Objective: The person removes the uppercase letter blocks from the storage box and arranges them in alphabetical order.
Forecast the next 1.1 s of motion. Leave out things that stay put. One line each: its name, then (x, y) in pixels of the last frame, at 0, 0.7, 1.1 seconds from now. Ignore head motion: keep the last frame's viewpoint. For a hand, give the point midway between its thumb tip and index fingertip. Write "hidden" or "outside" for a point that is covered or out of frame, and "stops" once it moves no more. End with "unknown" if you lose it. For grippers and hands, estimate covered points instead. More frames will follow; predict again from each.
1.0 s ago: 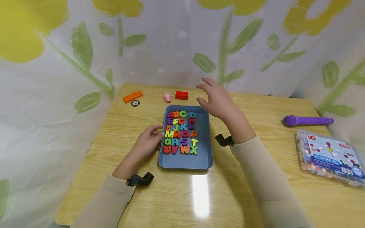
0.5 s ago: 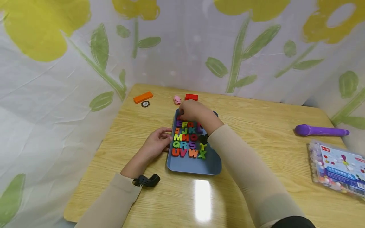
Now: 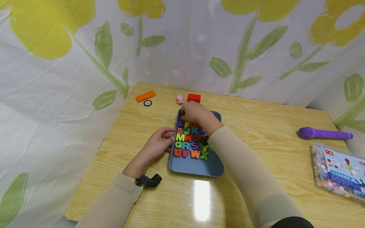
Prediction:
red letter A block: (181, 118) (182, 117) (201, 102)
right hand: (177, 119) (178, 118) (197, 105)

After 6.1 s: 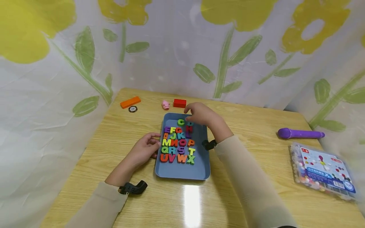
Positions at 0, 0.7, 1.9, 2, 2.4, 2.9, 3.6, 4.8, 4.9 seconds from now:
green letter C block: (181, 122) (180, 123) (226, 119) (228, 122) (227, 126) stops
right hand: (181, 116) (176, 124) (220, 120) (222, 122) (222, 125) (223, 121) (186, 121) (185, 125) (185, 126)

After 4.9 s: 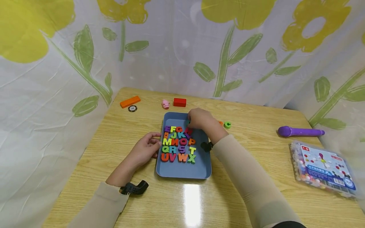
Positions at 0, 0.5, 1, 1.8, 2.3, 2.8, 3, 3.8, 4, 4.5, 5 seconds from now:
teal letter D block: (189, 120) (202, 113) (237, 119) (236, 125) stops
purple letter E block: (167, 129) (167, 129) (167, 129) (167, 129) (167, 129) (167, 128) (167, 127) (195, 111) (210, 120) (212, 130) (211, 131)
right hand: (185, 125) (197, 114) (230, 120) (229, 125) (179, 115) (164, 129) (164, 129) (191, 115) (205, 122) (208, 131) (208, 131)

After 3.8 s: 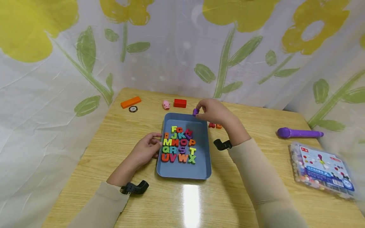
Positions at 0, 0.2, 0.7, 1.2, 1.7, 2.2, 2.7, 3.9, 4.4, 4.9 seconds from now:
purple letter E block: (196, 112) (211, 120) (212, 131) stops
yellow-green letter F block: (174, 129) (174, 129) (174, 129) (174, 129) (174, 129) (174, 129) (174, 126) (220, 133) stops
right hand: (192, 115) (206, 122) (208, 132) (208, 132) (190, 119) (170, 128) (170, 125) (217, 132) (216, 127) (183, 120)

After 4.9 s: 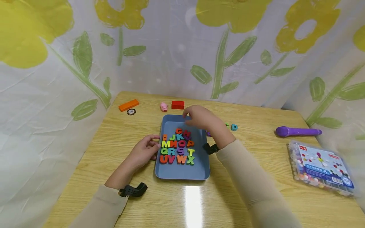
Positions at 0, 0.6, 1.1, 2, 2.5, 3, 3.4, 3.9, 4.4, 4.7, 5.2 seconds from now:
red-orange letter G block: (179, 131) (178, 130) (178, 128) (226, 130) (226, 133) stops
crimson letter H block: (187, 134) (187, 134) (187, 134) (187, 134) (187, 134) (187, 134) (187, 134) (187, 133) (188, 130) (187, 130) (221, 125)
right hand: (180, 121) (173, 129) (174, 129) (221, 132) (221, 135) (201, 124) (181, 129) (182, 131) (186, 132) (186, 130) (218, 125)

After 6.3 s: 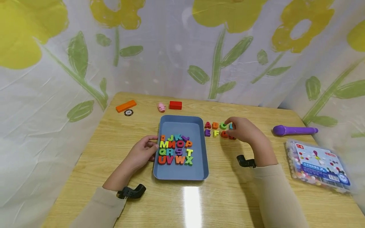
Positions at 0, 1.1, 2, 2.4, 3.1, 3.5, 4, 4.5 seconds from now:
orange letter I block: (163, 137) (163, 137) (182, 120) (210, 135) (208, 142) (208, 142) hidden hidden
right hand: (219, 128) (159, 134) (178, 124) (206, 137) (203, 136) (177, 127) (165, 139) (167, 134)

